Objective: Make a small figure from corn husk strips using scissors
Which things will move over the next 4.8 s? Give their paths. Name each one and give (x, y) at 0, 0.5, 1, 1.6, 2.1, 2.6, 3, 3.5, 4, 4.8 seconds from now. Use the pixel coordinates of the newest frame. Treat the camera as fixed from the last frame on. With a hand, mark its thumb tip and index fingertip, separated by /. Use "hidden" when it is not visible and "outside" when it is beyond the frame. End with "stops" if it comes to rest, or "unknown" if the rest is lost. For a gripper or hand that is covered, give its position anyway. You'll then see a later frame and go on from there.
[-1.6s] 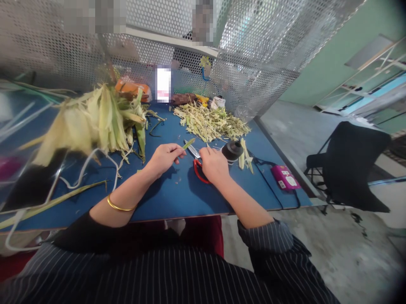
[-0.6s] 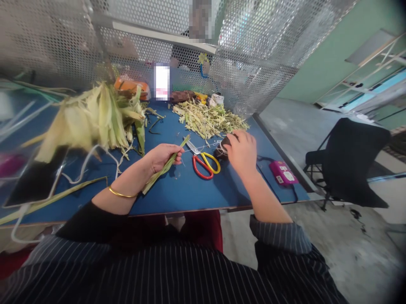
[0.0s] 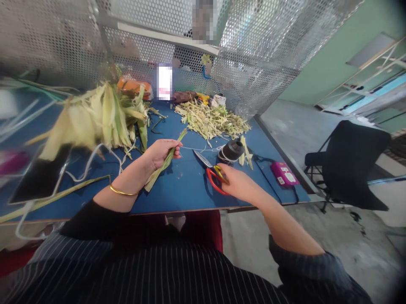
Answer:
scissors with red and yellow handles: (211, 171) (239, 184) (228, 171) (228, 170) (228, 180) (209, 164) (210, 162) (203, 158) (210, 166) (206, 151)
bunch of green corn husk strips: (166, 162) (164, 160) (164, 161) (165, 159) (162, 147) (166, 148) (164, 148) (165, 149) (165, 148) (167, 151)
piece of thin white thread: (195, 149) (194, 147) (192, 147) (186, 156) (165, 158) (167, 159) (169, 159) (173, 156) (172, 156) (177, 153)
left hand: (179, 144)/(181, 146) (178, 142)/(179, 144) (178, 142)/(180, 144) (177, 141)/(179, 143) (173, 134)/(175, 138) (176, 136)/(177, 140) (175, 135)/(177, 140) (174, 136)/(176, 140) (175, 135)/(177, 139) (182, 135)/(183, 139)
right hand: (224, 183)/(217, 166) (239, 180)/(230, 181) (227, 164)/(222, 170) (221, 167)/(220, 169) (223, 186)/(228, 173) (209, 165)/(213, 159) (213, 164)/(217, 156) (204, 157)/(210, 156) (212, 167)/(218, 163) (219, 149)/(230, 137)

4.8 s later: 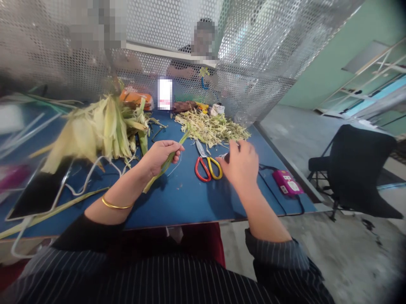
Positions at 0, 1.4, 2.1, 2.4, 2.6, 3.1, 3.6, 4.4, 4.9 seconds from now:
bunch of green corn husk strips: (166, 163) (171, 160) (191, 148) (190, 148) (189, 140) (175, 170) (171, 166) (193, 149) (185, 143)
black spool of white thread: (232, 157) (231, 145) stops
piece of thin white thread: (177, 165) (190, 145) (194, 148) (193, 148) (194, 145) (194, 147) (195, 149) hidden hidden
left hand: (182, 146)/(182, 151) (189, 143)/(190, 146) (195, 147)/(196, 152) (195, 146)/(195, 152) (191, 141)/(191, 148) (195, 147)/(194, 152) (193, 148)/(192, 152) (193, 150)/(194, 155) (185, 144)/(187, 147)
right hand: (219, 158)/(229, 147) (199, 141)/(197, 144) (197, 142)/(196, 143) (196, 143)/(195, 144) (203, 136)/(199, 144) (197, 143)/(197, 150) (200, 146)/(200, 149) (196, 143)/(198, 150) (192, 156)/(188, 160)

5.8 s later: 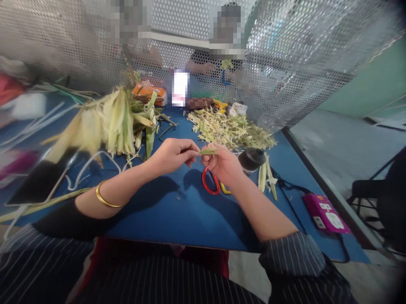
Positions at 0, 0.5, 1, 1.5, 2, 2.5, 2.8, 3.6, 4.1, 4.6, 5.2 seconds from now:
bunch of green corn husk strips: (198, 153) (170, 157) (162, 162) (198, 146) (196, 146) (160, 158) (202, 157) (191, 153) (149, 165) (151, 168) (148, 173)
piece of thin white thread: hidden hidden (201, 163) (201, 163) (201, 163) (200, 162) hidden hidden hidden (195, 158) (191, 160)
left hand: (197, 154)/(198, 158) (190, 150)/(195, 151) (194, 165)/(196, 171) (194, 147)/(197, 148) (191, 146)/(196, 146) (196, 164)/(196, 169) (200, 156)/(201, 161) (192, 152)/(197, 154) (190, 156)/(196, 158) (190, 158)/(193, 160) (188, 163)/(186, 167)
right hand: (209, 147)/(210, 151) (193, 169)/(186, 172) (209, 150)/(209, 157) (206, 150)/(204, 153) (203, 152)/(199, 157) (207, 152)/(206, 159) (208, 152)/(210, 154) (196, 165)/(191, 169) (195, 165)/(192, 169) (204, 154)/(200, 158) (198, 161)/(196, 165)

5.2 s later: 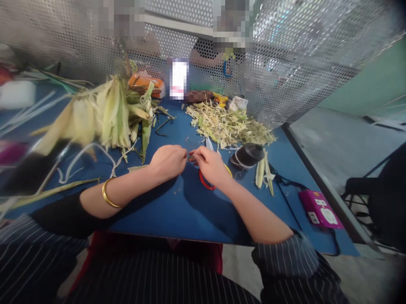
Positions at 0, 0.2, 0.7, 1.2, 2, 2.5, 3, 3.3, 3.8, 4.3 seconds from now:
bunch of green corn husk strips: (143, 167) (187, 157) (162, 193) (158, 193) (157, 194) (156, 195) (159, 193) stops
piece of thin white thread: (188, 155) (188, 157) (182, 161) (179, 160) (181, 162) (184, 162) (188, 161) (185, 163) (183, 162) (182, 160)
left hand: (185, 158)/(183, 161) (185, 158)/(182, 161) (178, 162)/(176, 164) (178, 158)/(174, 162) (182, 158)/(180, 162) (182, 168)/(185, 163) (185, 164)/(183, 163) (186, 162)/(183, 162) (184, 160)/(183, 158) (184, 157)/(182, 156)
right hand: (195, 155)/(193, 160) (193, 158)/(191, 161) (190, 162)/(189, 168) (188, 167)/(187, 172) (188, 168)/(187, 173) (186, 161)/(188, 166) (192, 156)/(189, 152) (187, 163)/(186, 164) stops

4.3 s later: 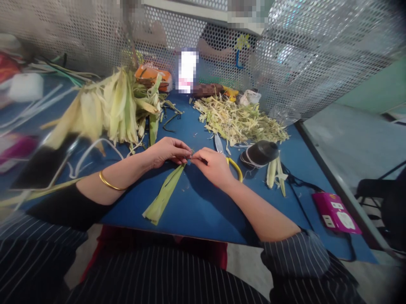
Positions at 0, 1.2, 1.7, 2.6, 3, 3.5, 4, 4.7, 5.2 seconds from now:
piece of thin white thread: (191, 157) (194, 153) (196, 154) (196, 152) (192, 149) (191, 151) (188, 153) (192, 152) (192, 152)
left hand: (193, 154)/(191, 153) (191, 154)/(196, 152) (193, 153)/(194, 154) (192, 150)/(191, 152) (185, 143)/(184, 146) (184, 143)/(186, 146) (188, 141)/(186, 146) (191, 146)/(189, 150) (191, 148)/(188, 152)
right hand: (193, 160)/(193, 162) (196, 157)/(193, 149) (195, 155)/(197, 147) (199, 153)/(200, 145) (200, 159)/(197, 153) (196, 158)/(194, 162) (197, 157)/(196, 164) stops

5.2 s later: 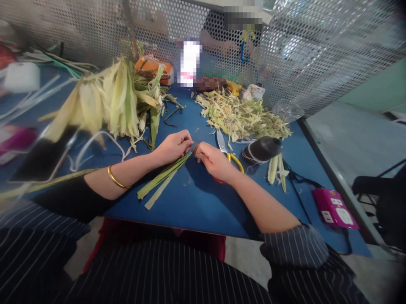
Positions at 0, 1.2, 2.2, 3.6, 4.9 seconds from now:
left hand: (193, 142)/(190, 146) (197, 152)/(196, 155) (196, 150)/(194, 149) (194, 145)/(197, 148) (195, 136)/(190, 140)
right hand: (199, 154)/(200, 160) (202, 147)/(198, 145) (197, 154)/(197, 157) (197, 150)/(196, 147) (199, 147)/(201, 151)

